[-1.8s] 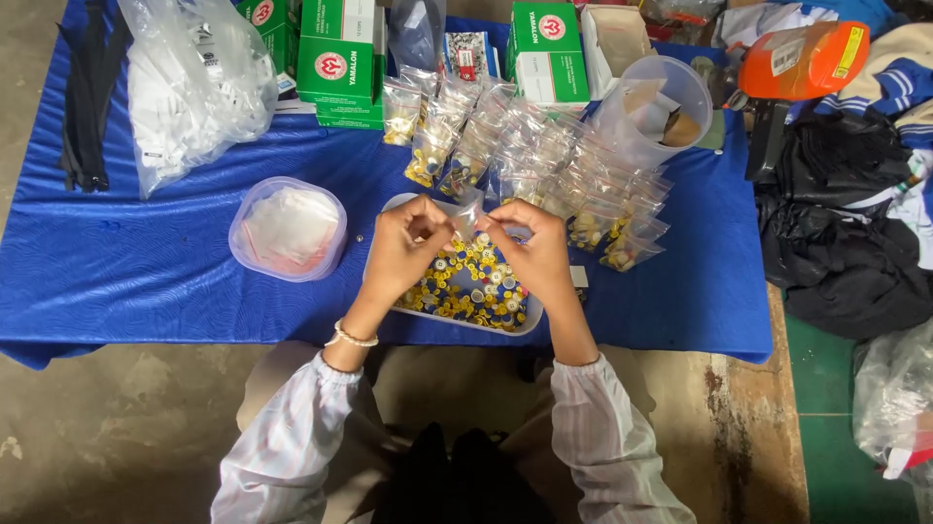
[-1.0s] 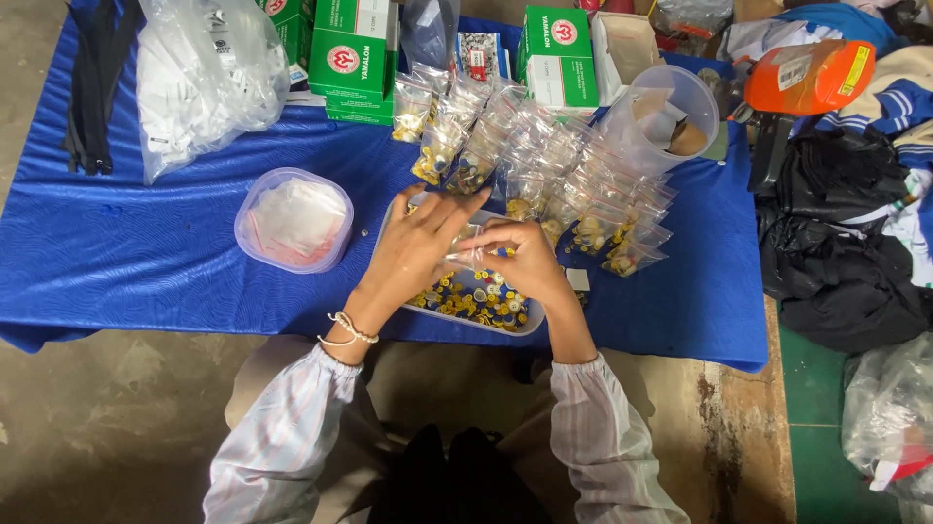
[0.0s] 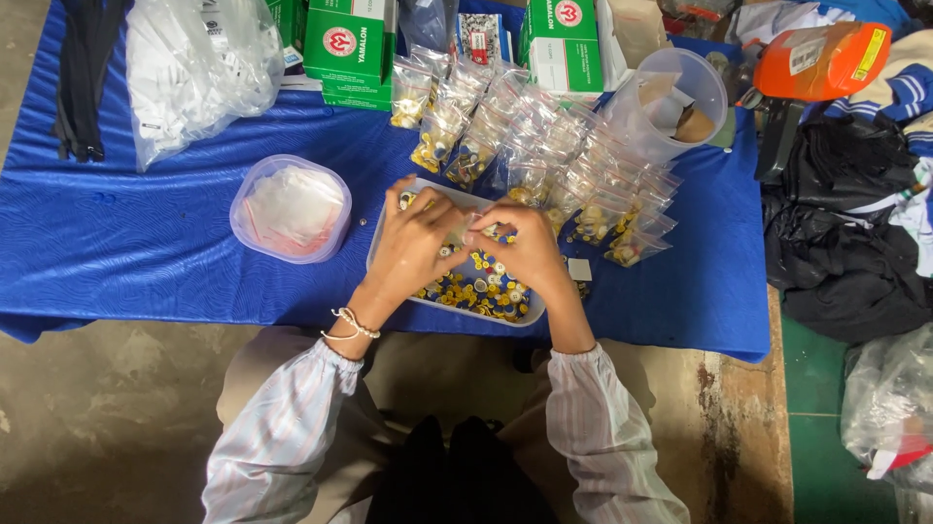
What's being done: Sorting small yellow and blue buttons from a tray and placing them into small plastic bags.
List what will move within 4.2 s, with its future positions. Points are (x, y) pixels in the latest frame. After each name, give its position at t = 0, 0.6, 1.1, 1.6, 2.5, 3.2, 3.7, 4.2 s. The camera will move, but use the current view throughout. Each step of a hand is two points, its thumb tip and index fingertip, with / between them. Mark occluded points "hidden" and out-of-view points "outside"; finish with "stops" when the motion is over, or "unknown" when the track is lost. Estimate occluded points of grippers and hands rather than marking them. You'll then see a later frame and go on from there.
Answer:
small clear zip bag: (464, 233) (445, 222) (456, 230) (469, 242) (453, 215) (459, 225) (474, 240) (474, 239)
left hand: (474, 241)/(466, 224) (451, 239)/(448, 199) (465, 245)/(461, 212) (481, 258)/(473, 228) (471, 230)/(455, 195) (472, 240)/(467, 204) (485, 254)/(478, 223) (486, 252)/(475, 225)
right hand: (464, 236)/(468, 227) (480, 283)/(497, 257) (480, 302)/(474, 289) (490, 236)/(493, 214) (478, 267)/(491, 261) (465, 282)/(464, 271) (494, 236)/(492, 216) (489, 232)/(480, 205)

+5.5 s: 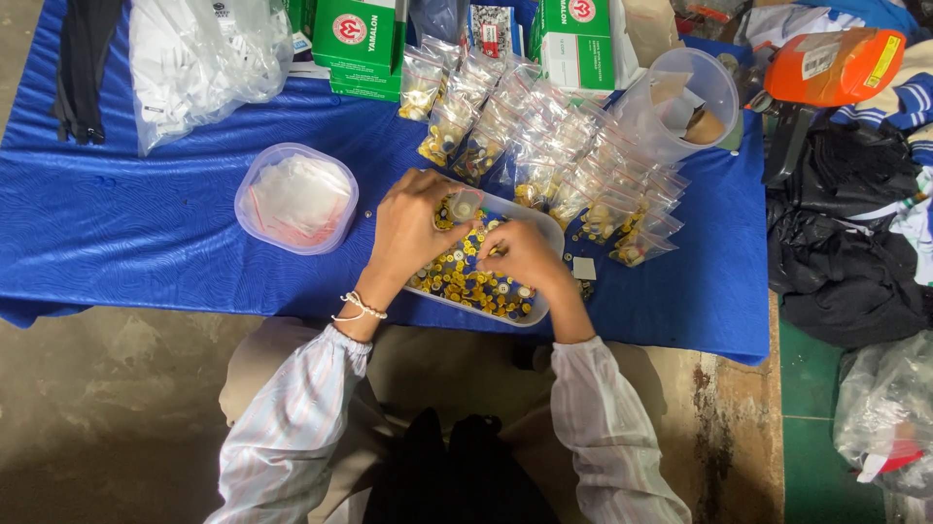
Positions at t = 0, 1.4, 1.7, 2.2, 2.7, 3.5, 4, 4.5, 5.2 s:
small clear zip bag: (458, 210) (461, 214) (455, 205) (462, 215) (472, 222) (482, 194) (487, 223) (461, 178) (418, 104)
left hand: (471, 222)/(460, 194) (482, 222)/(465, 201) (468, 219)/(456, 193) (471, 230)/(464, 202) (481, 238)/(470, 214) (472, 198)/(474, 188) (486, 219)/(485, 211) (462, 180)/(472, 179) (409, 101)/(412, 93)
right hand: (477, 263)/(476, 258) (511, 222)/(506, 214) (459, 281)/(469, 265) (494, 235)/(491, 224) (493, 217)/(484, 203) (476, 223)/(484, 210) (490, 206)/(492, 197) (517, 194)/(521, 183) (531, 196)/(532, 187)

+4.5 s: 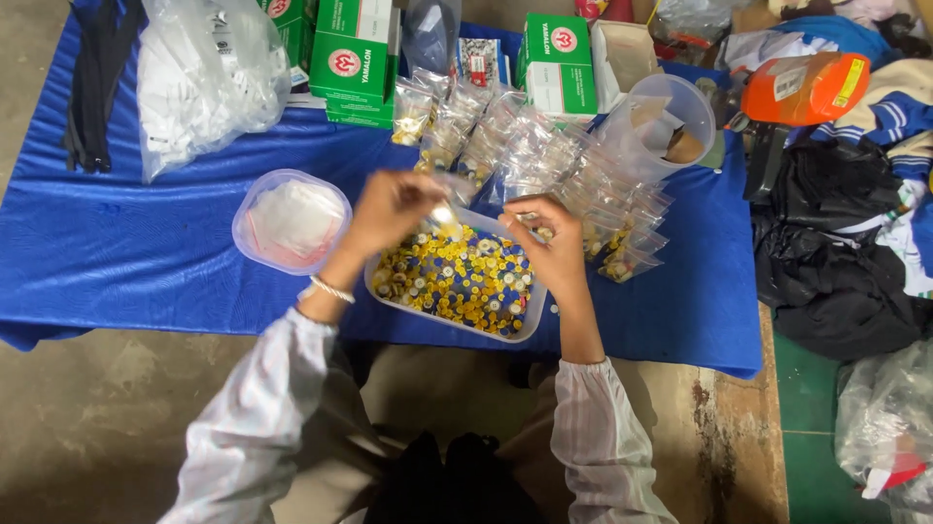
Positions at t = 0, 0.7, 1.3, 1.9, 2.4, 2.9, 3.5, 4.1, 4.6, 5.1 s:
small clear zip bag: (446, 199) (410, 130) stops
small clear zip bag: hidden hidden hidden (359, 204) (393, 181) (464, 210) (474, 229) (433, 203) (448, 212) (465, 221)
clear rectangular tray of buttons: (456, 271) (456, 271) (456, 271) (456, 271) (456, 271) (456, 271) (456, 271) (456, 271) (467, 261) (477, 258)
left hand: (447, 202)/(457, 200) (401, 128)/(404, 120) (307, 242)/(286, 226) (345, 214)/(337, 207) (382, 192)/(381, 193) (470, 218)/(461, 225) (465, 233)/(462, 240) (435, 204)/(436, 185) (485, 203)/(475, 193) (485, 170)/(483, 173)
right hand: (500, 214)/(504, 204) (513, 216)/(514, 207) (474, 224)/(474, 219) (470, 235)/(465, 226) (473, 232)/(468, 222) (487, 228)/(489, 222) (493, 228)/(477, 227) (516, 217)/(509, 203) (539, 205)/(541, 194) (543, 208)/(548, 197)

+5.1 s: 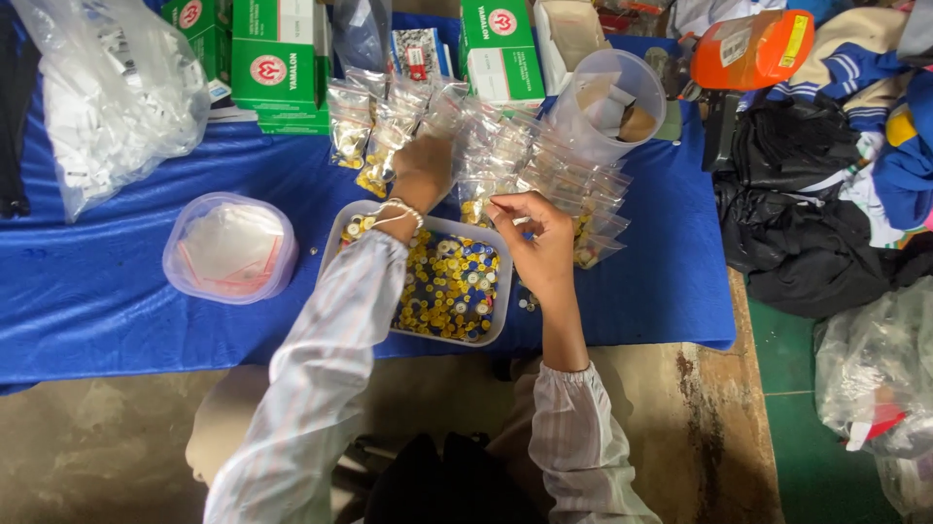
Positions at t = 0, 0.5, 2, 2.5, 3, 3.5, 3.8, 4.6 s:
small clear zip bag: (412, 229) (430, 239) (426, 253) (428, 244) (416, 242) (379, 226) (396, 241) (425, 257)
left hand: (439, 168)/(438, 171) (427, 241)/(420, 248) (431, 264)/(431, 235) (414, 246)/(422, 225) (422, 247)/(411, 227) (398, 249)/(384, 197) (409, 263)/(406, 212) (434, 274)/(429, 236)
right hand: (489, 209)/(492, 197) (440, 236)/(437, 225) (438, 254)/(427, 246) (437, 248)/(441, 233) (443, 232)/(450, 225) (372, 313)/(358, 290) (400, 305)/(400, 303) (445, 253)/(437, 232)

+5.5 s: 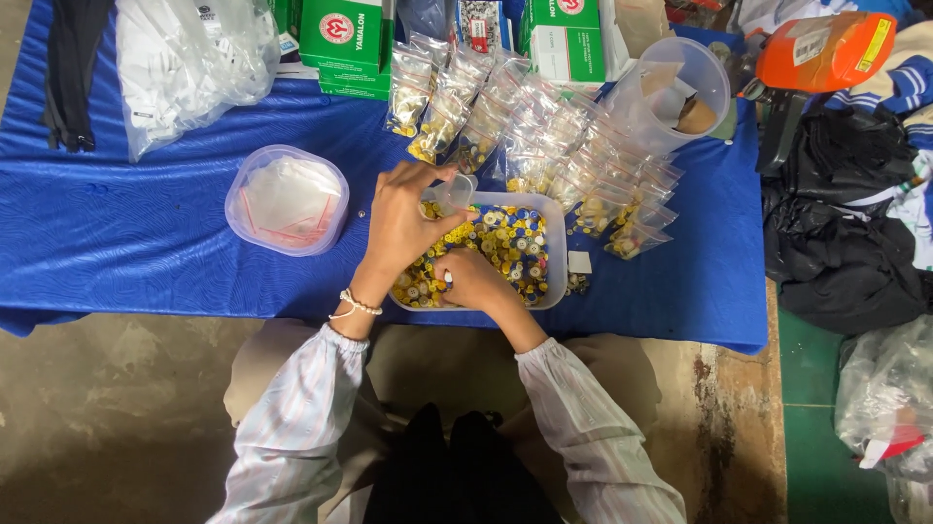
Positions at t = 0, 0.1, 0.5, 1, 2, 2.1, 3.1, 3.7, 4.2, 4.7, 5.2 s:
small clear zip bag: (448, 196) (449, 197) (465, 220) (482, 235) (458, 205) (458, 205) (488, 237) (462, 202) (464, 209) (495, 241) (495, 243)
left hand: (460, 218)/(454, 173) (461, 220)/(456, 173) (471, 239)/(469, 207) (487, 247)/(479, 213) (475, 222)/(457, 186) (473, 226)/(459, 186) (494, 248)/(482, 224) (485, 220)/(477, 188) (474, 224)/(468, 189) (500, 254)/(498, 228) (503, 251)/(496, 228)
right hand: (438, 297)/(440, 283) (441, 292)/(441, 280) (494, 249)/(487, 241) (492, 222)/(490, 214) (449, 286)/(455, 278) (455, 283)/(455, 275) (498, 227)/(492, 215) (495, 244)/(497, 239) (450, 280)/(447, 277) (517, 239)/(512, 225) (503, 237)/(493, 226)

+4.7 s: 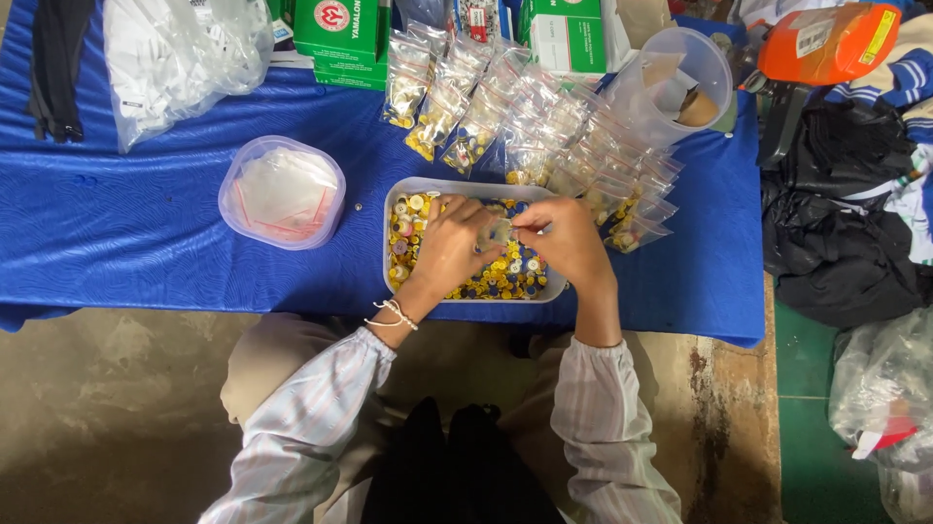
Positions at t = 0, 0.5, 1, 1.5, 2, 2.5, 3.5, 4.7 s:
small clear zip bag: (493, 234) (493, 236) (476, 211) (488, 223) (469, 198) (418, 137) (398, 121) (398, 121)
left hand: (497, 248)/(495, 222) (501, 245)/(493, 222) (482, 227)/(476, 199) (491, 239)/(492, 213) (469, 203)/(474, 150) (420, 135)/(430, 137) (339, 40)/(337, 52) (450, 201)/(435, 211)
right hand: (515, 233)/(510, 219) (501, 231)/(491, 220) (485, 268)/(486, 264) (497, 223)/(499, 209) (496, 205)/(482, 191) (510, 185)/(509, 172) (530, 184)/(530, 173) (459, 217)/(453, 215)

